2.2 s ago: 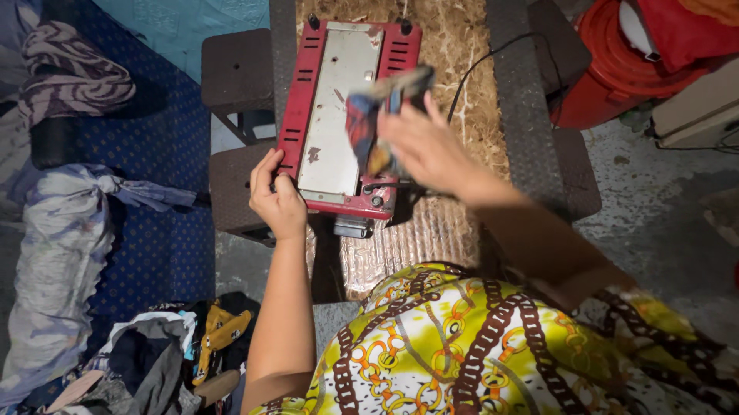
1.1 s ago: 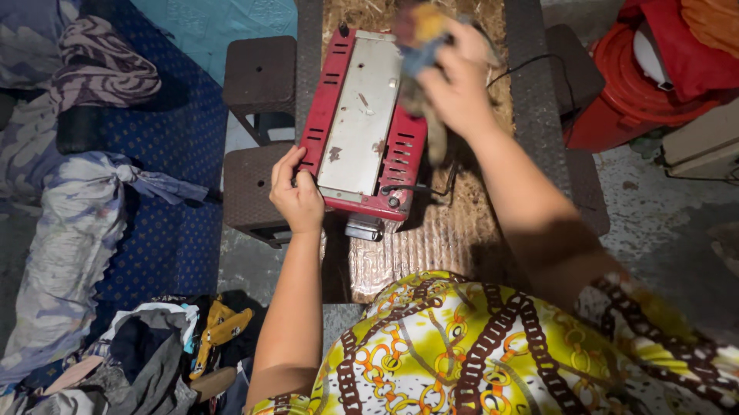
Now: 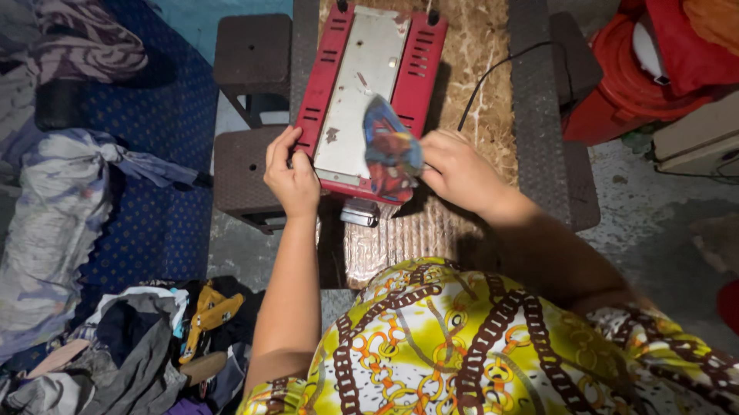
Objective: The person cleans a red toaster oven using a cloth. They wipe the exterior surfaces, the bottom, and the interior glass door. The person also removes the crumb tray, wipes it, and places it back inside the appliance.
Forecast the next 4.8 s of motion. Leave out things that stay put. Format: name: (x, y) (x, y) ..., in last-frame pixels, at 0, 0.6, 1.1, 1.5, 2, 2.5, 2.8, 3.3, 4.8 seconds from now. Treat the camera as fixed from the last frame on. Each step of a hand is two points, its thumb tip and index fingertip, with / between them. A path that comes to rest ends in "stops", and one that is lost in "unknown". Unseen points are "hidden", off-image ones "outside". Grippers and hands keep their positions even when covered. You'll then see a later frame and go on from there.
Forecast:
multicolored cloth: (393, 150) (435, 152) (449, 171) (506, 185) (605, 205) (638, 305) (685, 157) (419, 72) (440, 56)
right hand: (425, 168)/(413, 155) (429, 190)/(426, 171) (451, 190)/(442, 176) (512, 202)/(517, 193) (609, 225)/(622, 223) (657, 261)/(661, 268) (720, 141)/(699, 132) (401, 105)/(404, 91) (428, 90)/(426, 79)

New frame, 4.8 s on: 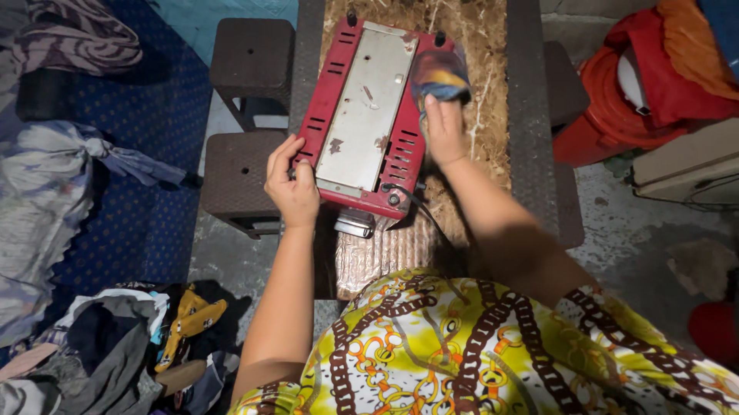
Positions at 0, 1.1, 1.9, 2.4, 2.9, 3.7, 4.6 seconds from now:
red toaster oven: (369, 120) (357, 126) (353, 117) (412, 120) (423, 132) (406, 109) (433, 125)
multicolored cloth: (440, 76) (419, 192) (417, 179) (437, 222) (435, 233) hidden (549, 239)
left hand: (300, 163)/(300, 141) (327, 223)/(320, 204) (329, 220)/(322, 206) (362, 201)/(346, 203) (402, 203)/(384, 208) (510, 143)/(495, 135) (528, 193)/(526, 173)
right hand: (427, 108)/(425, 97) (436, 165)/(404, 160) (399, 192)/(406, 166) (499, 163)/(464, 156) (509, 179)/(462, 161) (449, 225)/(423, 225) (622, 222)/(593, 204)

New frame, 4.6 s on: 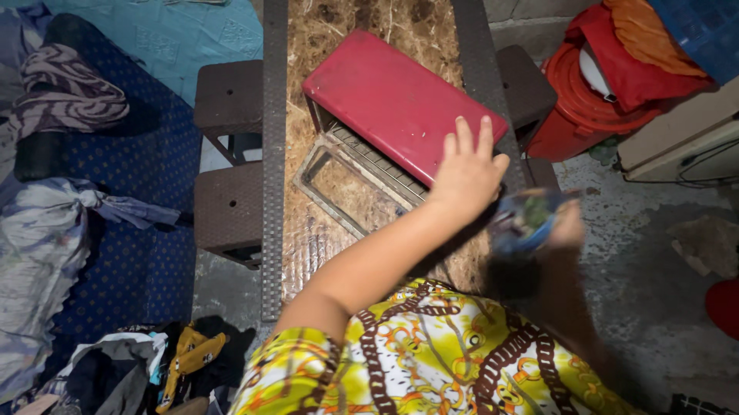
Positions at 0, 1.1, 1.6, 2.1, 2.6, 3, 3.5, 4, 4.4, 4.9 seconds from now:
red toaster oven: (400, 124) (395, 117) (392, 117) (396, 125) (399, 112) (400, 111) (399, 114) (398, 112) (388, 119) (373, 129)
multicolored cloth: (529, 219) (473, 161) (425, 101) (344, 42) (395, 125) (427, 139) (347, 92) (418, 132) (474, 84) (481, 101)
left hand: (496, 175)/(492, 157) (374, 237)/(378, 240) (373, 232)/(374, 228) (374, 228)/(375, 224) (375, 232)/(374, 226) (376, 233)/(375, 228) (375, 235)/(374, 231) (373, 232)/(373, 230) (376, 235)/(373, 233) (384, 236)/(385, 238)
right hand: (592, 192)/(563, 180) (534, 118)/(502, 109) (422, 132)/(416, 111) (342, 70)/(336, 49) (378, 176)/(366, 174) (428, 187)/(415, 161) (344, 122)/(319, 110) (405, 180)/(382, 168) (479, 122)/(486, 94) (491, 108)/(476, 102)

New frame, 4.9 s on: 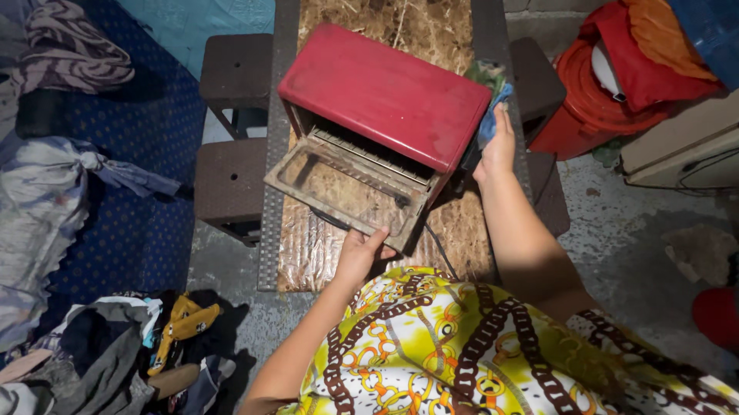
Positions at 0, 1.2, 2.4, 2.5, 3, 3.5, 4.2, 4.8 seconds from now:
red toaster oven: (381, 120) (387, 114) (390, 108) stops
multicolored cloth: (492, 98) (355, 222) (336, 229) (336, 229) (339, 233) (328, 168) (345, 146) (327, 191)
left hand: (385, 228)/(386, 230) (356, 216)/(352, 210) (318, 153)/(314, 154) (307, 165)/(306, 165) (338, 220)/(324, 212) (316, 145)/(304, 144) (364, 155)/(339, 146) (320, 175)/(303, 160)
right hand: (502, 106)/(487, 98) (382, 184)/(382, 161) (383, 166)/(387, 153) (384, 166)/(388, 153) (388, 160)/(389, 157) stops

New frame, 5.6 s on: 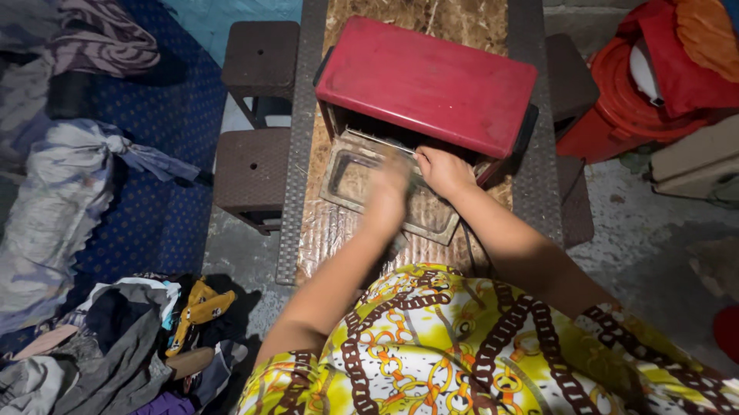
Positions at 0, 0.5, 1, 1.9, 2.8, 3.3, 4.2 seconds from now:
multicolored cloth: (395, 167) (375, 166) (358, 162) (346, 147) (326, 100) (439, 146) (335, 133)
left hand: (403, 174)/(410, 159) (376, 180)/(371, 147) (340, 166)/(347, 140) (339, 149)/(334, 128) (325, 106)/(308, 70) (463, 168)/(479, 131) (315, 119)/(314, 107)
right hand: (416, 158)/(418, 156) (414, 160)/(417, 158) (415, 158)/(417, 156) (416, 160)/(423, 162) (417, 164)/(424, 165) (421, 153)/(428, 135) (418, 169)/(423, 167)

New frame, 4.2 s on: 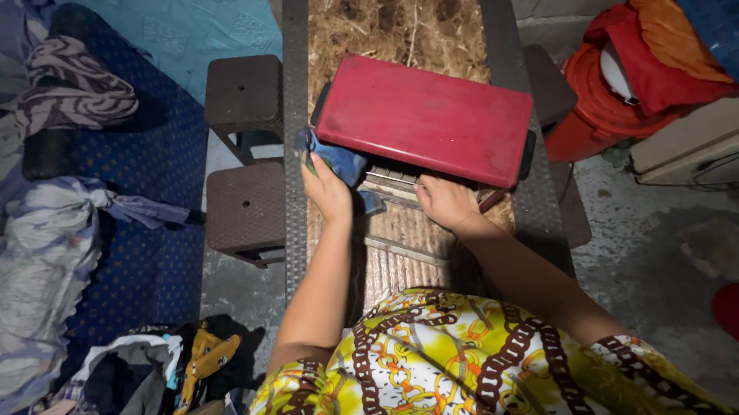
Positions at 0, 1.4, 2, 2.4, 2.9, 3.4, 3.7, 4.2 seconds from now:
multicolored cloth: (333, 164) (385, 129) (388, 84) (441, 111) (393, 190) (359, 197) (417, 218) (395, 215)
left hand: (313, 153)/(309, 141) (410, 133)/(410, 109) (390, 88)/(382, 52) (473, 121)/(466, 74) (406, 212)/(420, 181) (357, 213)/(357, 181) (408, 229)/(419, 205) (388, 239)/(396, 211)
right hand: (418, 189)/(421, 187) (417, 191)/(425, 188) (417, 183)/(423, 183) (414, 184)/(421, 170) (420, 201)/(415, 172) (425, 265)/(422, 221) (437, 253)/(426, 231) (432, 253)/(424, 233)

